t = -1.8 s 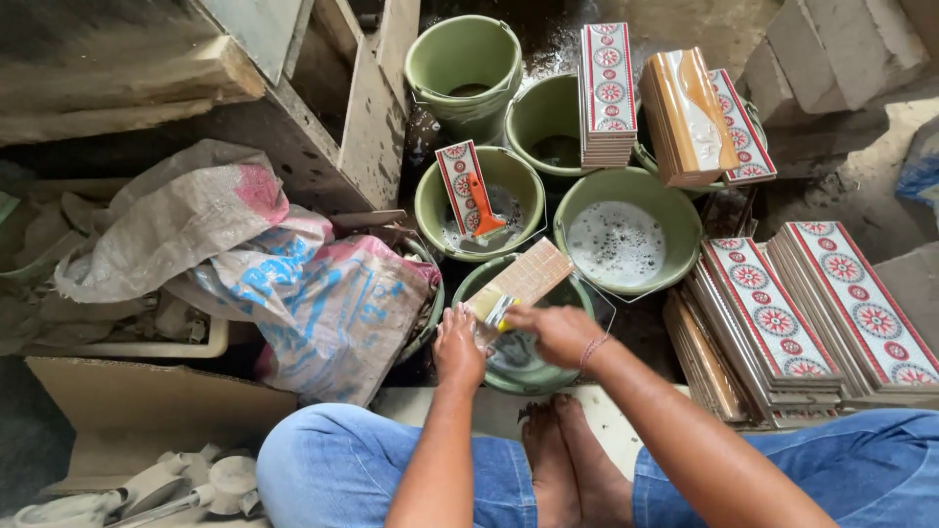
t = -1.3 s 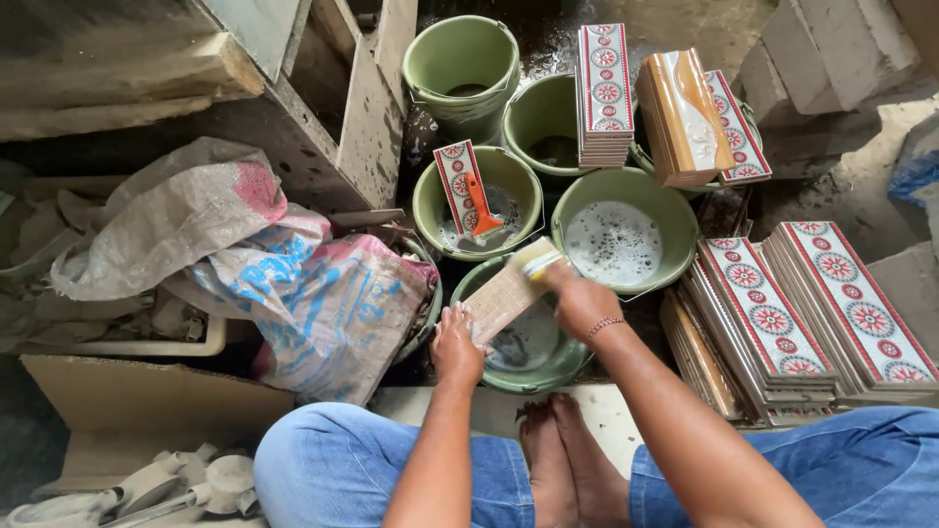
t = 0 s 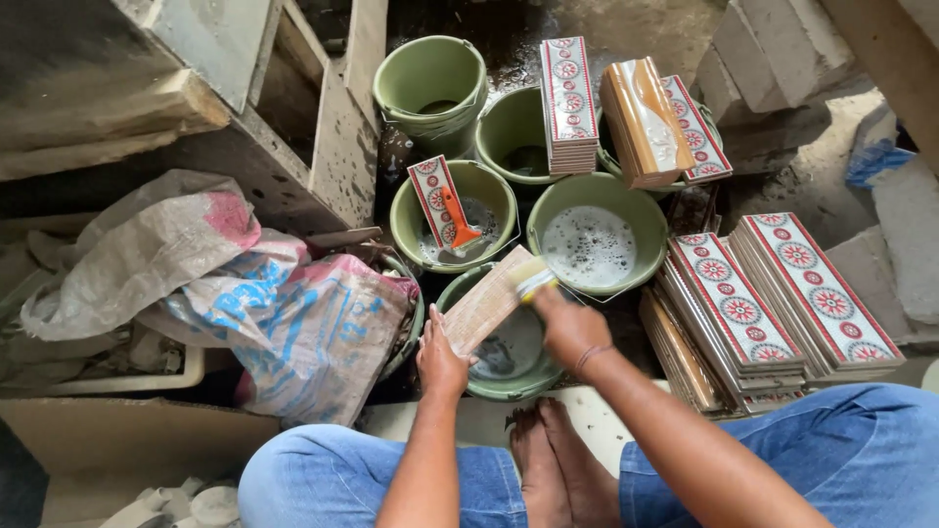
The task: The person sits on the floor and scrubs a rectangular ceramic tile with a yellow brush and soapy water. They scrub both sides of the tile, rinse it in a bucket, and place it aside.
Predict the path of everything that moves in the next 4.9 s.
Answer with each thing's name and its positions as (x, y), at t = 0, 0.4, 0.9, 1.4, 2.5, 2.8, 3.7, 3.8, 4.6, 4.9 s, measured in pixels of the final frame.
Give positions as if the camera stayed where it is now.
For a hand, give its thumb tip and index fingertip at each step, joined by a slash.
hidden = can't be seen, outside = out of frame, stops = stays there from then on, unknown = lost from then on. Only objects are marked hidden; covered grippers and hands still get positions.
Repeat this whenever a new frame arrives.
rectangular ceramic tile with red and white pattern: (489, 301) (492, 301) (495, 298) (493, 299) (486, 285) (479, 305) (495, 318) (495, 325) (485, 309) (484, 308)
yellow-handled brush: (537, 285) (543, 293) (505, 331) (517, 323) (537, 335) (533, 331) (499, 315) (524, 300) (531, 283) (513, 285)
left hand: (475, 360)/(428, 304) (475, 360)/(432, 306) (472, 361)/(436, 309) (473, 361)/(435, 307) (457, 331)/(455, 323) (450, 338)/(443, 328) (446, 343)/(442, 332) (455, 350)/(446, 333) (477, 361)/(448, 330) (475, 360)/(449, 327)
right hand: (558, 327)/(533, 298) (566, 339)/(540, 304) (542, 361)/(502, 339) (560, 356)/(518, 335) (592, 346)/(546, 333) (519, 345)/(523, 347) (541, 343)/(504, 327) (549, 336)/(518, 315) (551, 328)/(528, 296) (540, 322)/(514, 294)

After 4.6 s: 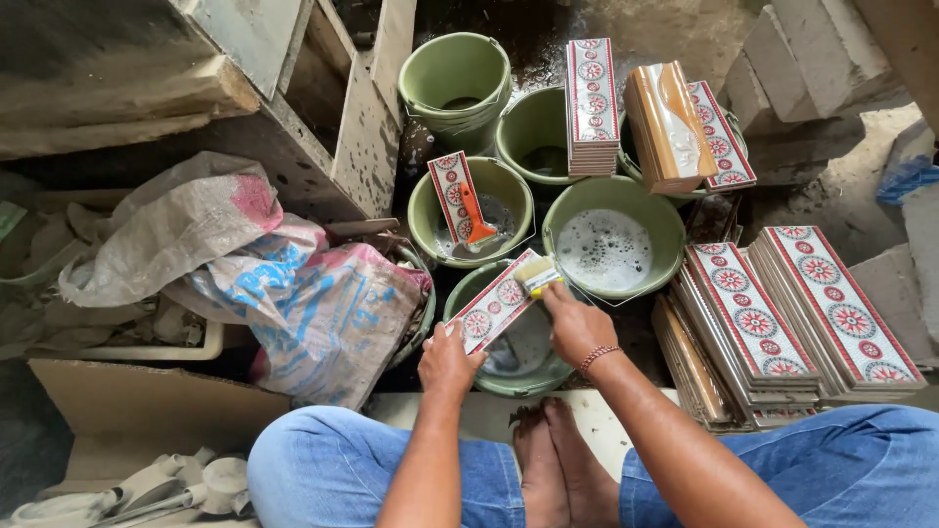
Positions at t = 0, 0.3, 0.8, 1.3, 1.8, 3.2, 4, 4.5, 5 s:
yellow-handled brush: (541, 280) (524, 281) (503, 297) (506, 315) (542, 295) (517, 334) (515, 302) (516, 274) (489, 296)
right hand: (560, 326)/(538, 293) (549, 319)/(524, 290) (536, 333)/(502, 309) (547, 340)/(512, 322) (564, 343)/(534, 305) (553, 366)/(515, 342) (547, 337)/(520, 314) (539, 313)/(514, 286) (522, 325)/(493, 310)

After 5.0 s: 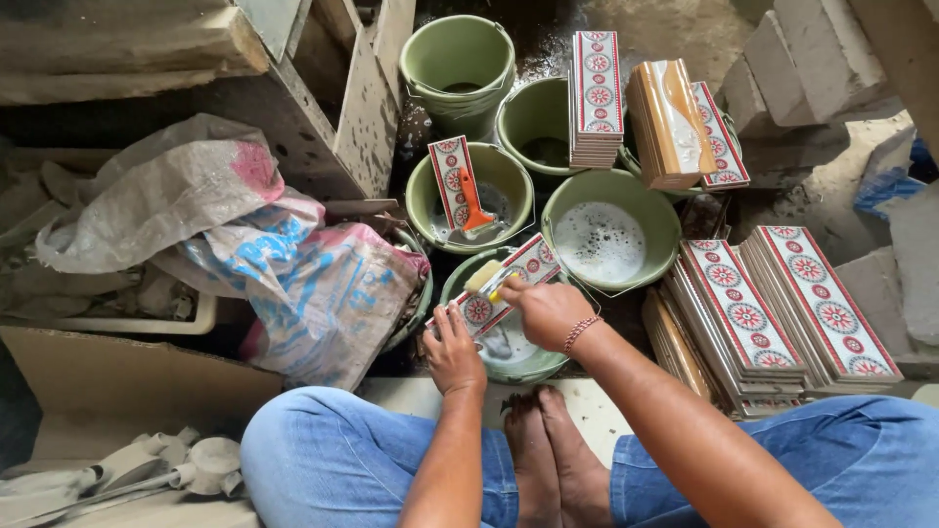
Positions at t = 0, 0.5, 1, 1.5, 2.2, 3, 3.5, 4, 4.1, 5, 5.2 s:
rectangular ceramic tile with red and white pattern: (496, 290) (493, 293) (500, 285) (479, 280) (491, 303) (501, 291) stops
yellow-handled brush: (497, 283) (521, 267) (577, 261) (607, 235) (541, 274) (557, 333) (530, 335) (522, 310) stops
small whitish scrubbing pad: hidden hidden hidden hidden hidden hidden hidden (521, 351) (534, 309) (524, 276) (490, 282)
left hand: (477, 346)/(450, 308) (477, 347)/(450, 307) (486, 308)/(480, 289) (468, 282)/(461, 286) (500, 326)/(515, 349) (472, 348)/(453, 310) (469, 345)/(457, 309) (466, 335)/(458, 309) (482, 337)/(460, 306) (488, 326)/(463, 306) (488, 329)/(463, 308)
right hand: (530, 313)/(500, 298) (554, 300)/(525, 279) (587, 303)/(568, 275) (613, 280)/(599, 244) (563, 324)/(531, 293) (593, 347)/(559, 339) (495, 350)/(499, 356) (529, 353)/(522, 349) (544, 308)/(534, 303) (518, 288)/(509, 267) (480, 293)/(472, 268)

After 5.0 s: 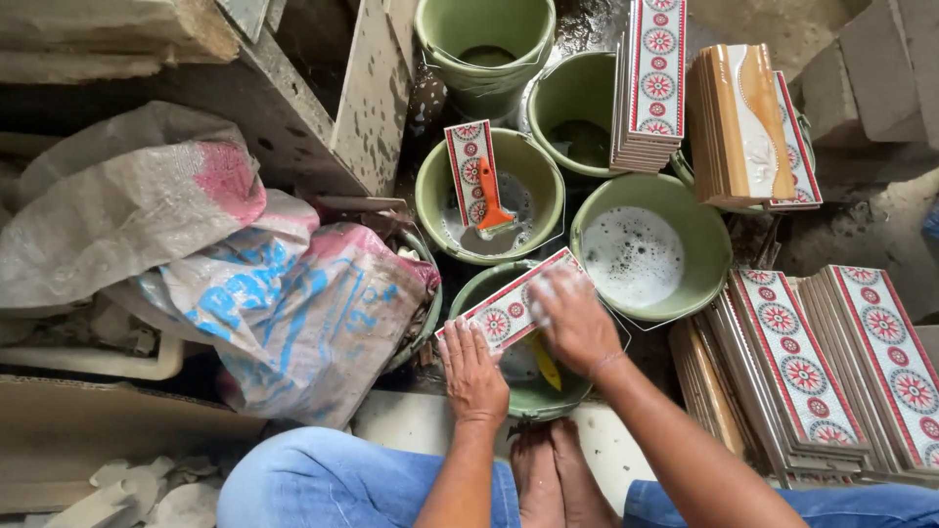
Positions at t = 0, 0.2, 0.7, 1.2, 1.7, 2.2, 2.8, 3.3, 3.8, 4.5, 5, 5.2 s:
small whitish scrubbing pad: (544, 298) (505, 302) (527, 312) (569, 279) (541, 281) (515, 323) (564, 272) (519, 291) (491, 318) (544, 285) (510, 321) (549, 269)
right hand: (537, 312)/(528, 285) (493, 315)/(486, 285) (515, 336)/(502, 303) (559, 301)/(551, 272) (513, 294)/(522, 259) (498, 345)/(492, 308) (530, 294)/(550, 255) (489, 319)/(493, 281) (476, 352)/(474, 313) (522, 317)/(518, 273) (524, 355)/(495, 329) (545, 300)/(532, 271)

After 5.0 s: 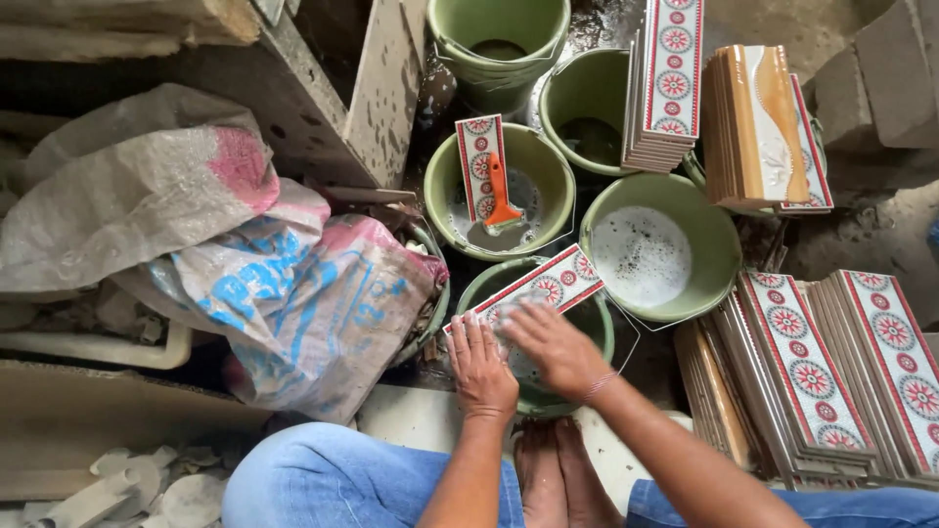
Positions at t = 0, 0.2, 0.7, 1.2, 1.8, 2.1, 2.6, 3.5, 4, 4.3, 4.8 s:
small whitish scrubbing pad: (516, 315) (558, 264) (523, 288) (503, 321) (578, 261) (554, 289) (585, 265) (561, 274) (506, 326) (556, 271) (509, 312)
right hand: (529, 350)/(501, 323) (552, 295)/(540, 266) (518, 313)/(504, 288) (505, 347)/(489, 318) (563, 291)/(561, 253) (543, 321)/(531, 294) (566, 288)/(569, 260) (535, 295)/(539, 268) (493, 345)/(490, 311) (530, 298)/(538, 269) (498, 338)/(494, 305)

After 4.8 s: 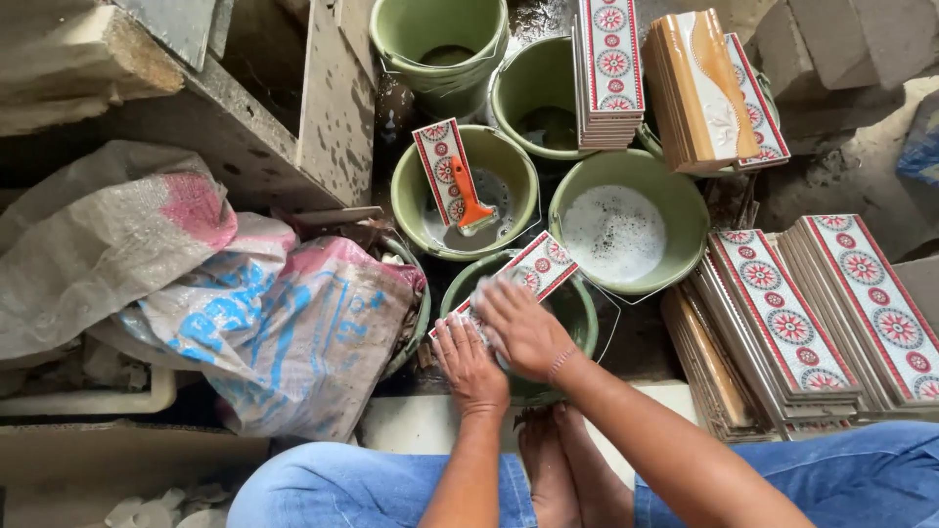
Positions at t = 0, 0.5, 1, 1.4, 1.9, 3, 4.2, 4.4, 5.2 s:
small whitish scrubbing pad: (490, 307) (500, 331) (526, 282) (536, 265) (556, 253) (554, 259) (504, 301) (551, 253) (558, 252)
left hand: (494, 340)/(465, 321) (490, 339)/(467, 320) (492, 342)/(466, 322) (494, 347)/(465, 323) (487, 328)/(464, 301) (531, 329)/(532, 332) (483, 342)/(464, 319) stops
right hand: (482, 334)/(474, 302) (491, 351)/(482, 322) (518, 316)/(507, 287) (528, 296)/(519, 271) (555, 275)/(545, 252) (561, 272)/(553, 250) (503, 330)/(489, 305) (528, 279)/(530, 250) (530, 278)/(543, 243)

